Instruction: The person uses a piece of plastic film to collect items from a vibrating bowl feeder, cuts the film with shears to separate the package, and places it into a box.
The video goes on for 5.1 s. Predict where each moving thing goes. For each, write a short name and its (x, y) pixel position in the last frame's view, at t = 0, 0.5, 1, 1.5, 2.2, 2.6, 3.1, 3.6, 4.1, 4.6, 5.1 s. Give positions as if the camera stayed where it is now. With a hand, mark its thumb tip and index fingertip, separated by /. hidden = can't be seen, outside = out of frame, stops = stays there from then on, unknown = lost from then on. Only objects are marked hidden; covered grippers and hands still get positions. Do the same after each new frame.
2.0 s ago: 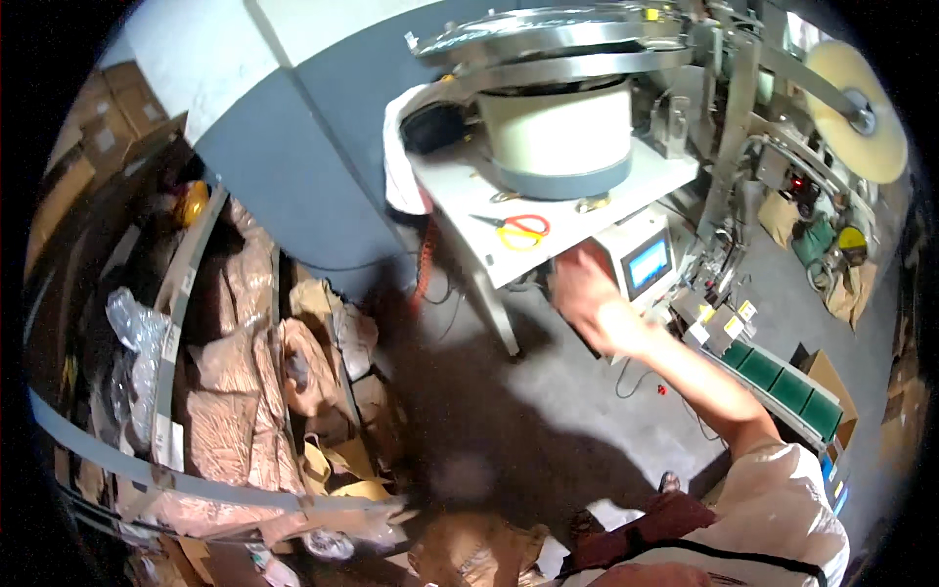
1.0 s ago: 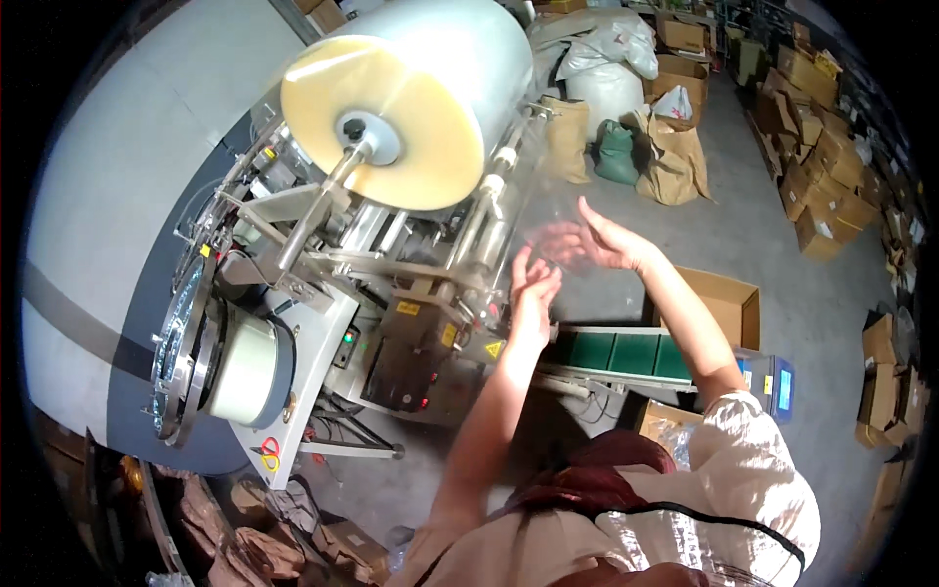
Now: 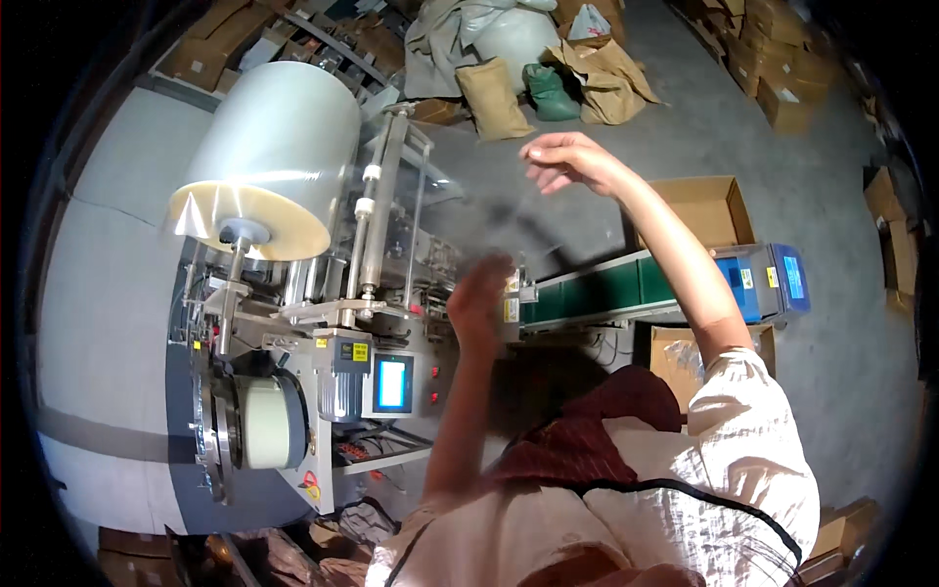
clear plastic film sheet: (484, 213) (487, 214) (452, 222) (391, 117) (353, 115) (358, 138) (353, 121) (411, 110) (428, 123) (423, 111) (406, 92)
left hand: (493, 277)/(496, 263) (498, 271)/(506, 252) (448, 236)/(438, 188) (484, 121)/(425, 107) (260, 133)/(253, 126) (287, 106)/(283, 100) (263, 191)/(267, 170) (278, 248)/(258, 223) (472, 235)/(480, 222) (425, 208)/(430, 196) (405, 210)/(411, 195)
right hand: (537, 153)/(529, 156) (576, 215)/(561, 204) (515, 251)/(509, 187) (432, 180)/(428, 158) (444, 149)/(408, 124) (429, 171)/(400, 136) (389, 127)/(383, 120) (399, 110)/(393, 114) (401, 98)/(400, 100) (404, 104)/(398, 109) (375, 112)/(380, 123)

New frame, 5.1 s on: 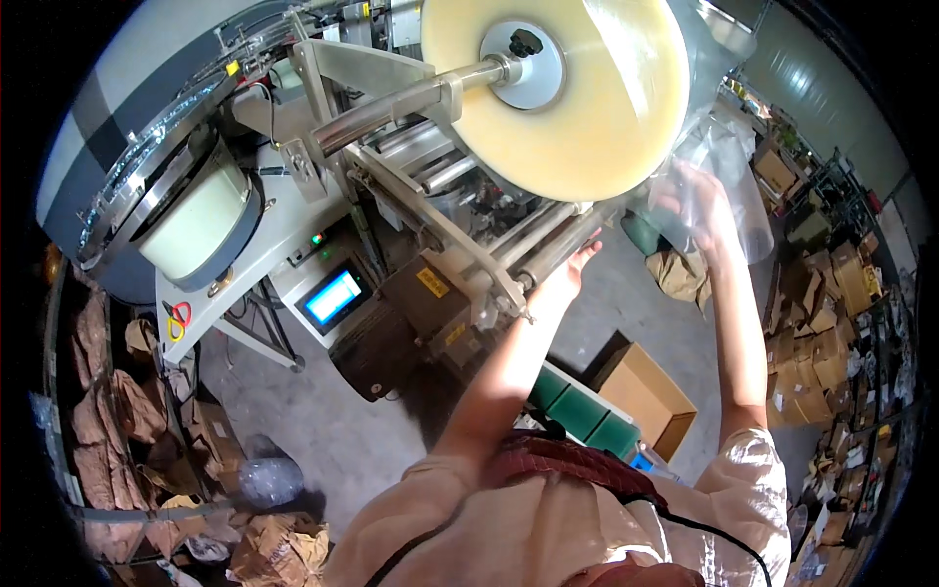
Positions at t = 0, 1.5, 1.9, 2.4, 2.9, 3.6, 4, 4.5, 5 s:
clear plastic film sheet: (712, 191) (709, 224) (708, 224) (686, 224) (688, 234) (693, 221) (686, 218) (656, 231) (648, 232)
large roll of plastic film: (558, 81) (556, 78) (563, 80) (569, 82) (581, 79) (583, 76) (580, 77) (593, 78) (595, 75)
left hand: (568, 222)/(579, 214) (568, 216)/(579, 208) (572, 215)/(583, 205) (576, 211)/(584, 202) (616, 241)/(646, 257) (631, 224)/(675, 264) (625, 227)/(673, 261) (606, 266)/(616, 264) (582, 224)/(586, 208)
right hand: (679, 161)/(661, 163) (693, 177)/(685, 176) (688, 178)/(671, 178) (679, 175)/(668, 176) (687, 182)/(677, 179) (688, 179)/(674, 181) (660, 196)/(662, 189) (661, 167)/(659, 161) (666, 164)/(659, 164)

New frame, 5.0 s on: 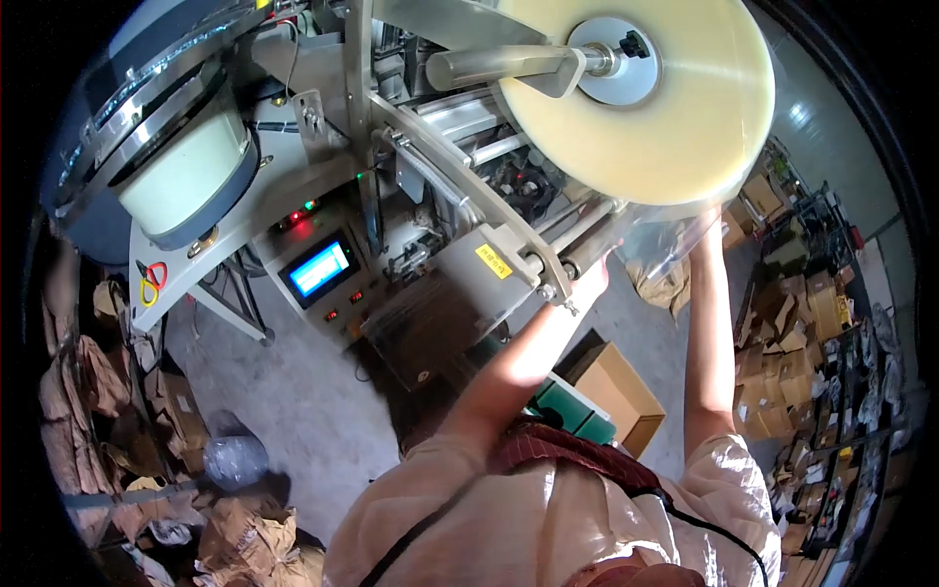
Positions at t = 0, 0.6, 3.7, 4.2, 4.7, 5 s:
clear plastic film sheet: (660, 238) (657, 218) (671, 261) (726, 246) (704, 251) (687, 249)
left hand: (599, 222)/(603, 207) (589, 213)/(597, 211) (641, 272)/(659, 256) (760, 297)/(753, 243) (682, 298)/(680, 305) (617, 257)/(623, 257)
right hand: (686, 177)/(678, 176) (675, 184)/(661, 187) (680, 214)/(675, 190) (687, 201)/(672, 184) (689, 194)/(674, 179) (688, 192)/(670, 176)

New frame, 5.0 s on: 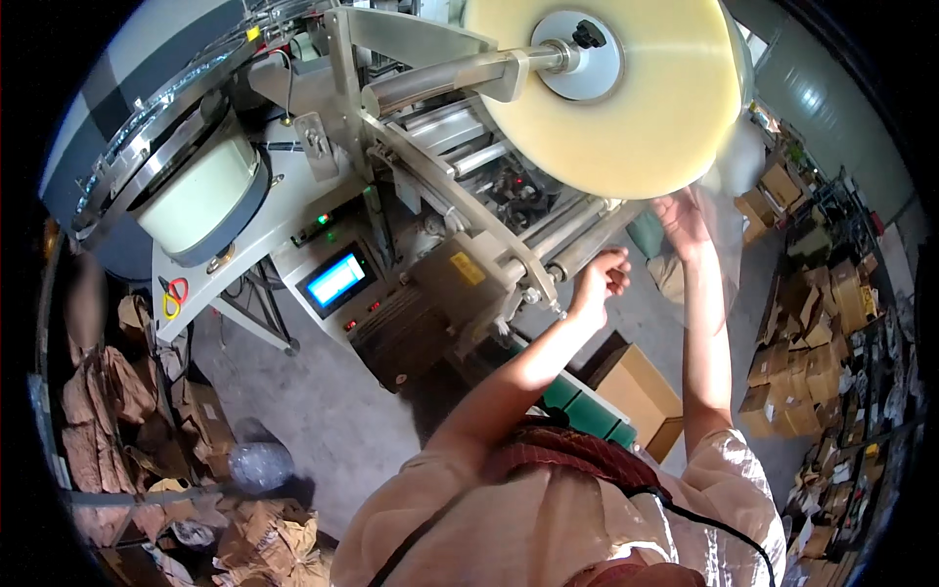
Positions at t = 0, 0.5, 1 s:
clear plastic film sheet: (690, 242) (675, 244) (670, 247)
left hand: (618, 254)/(624, 255) (617, 220)/(620, 208) (617, 217)/(615, 214)
right hand: (686, 182)/(667, 168) (676, 181)/(663, 172) (669, 197)/(661, 185)

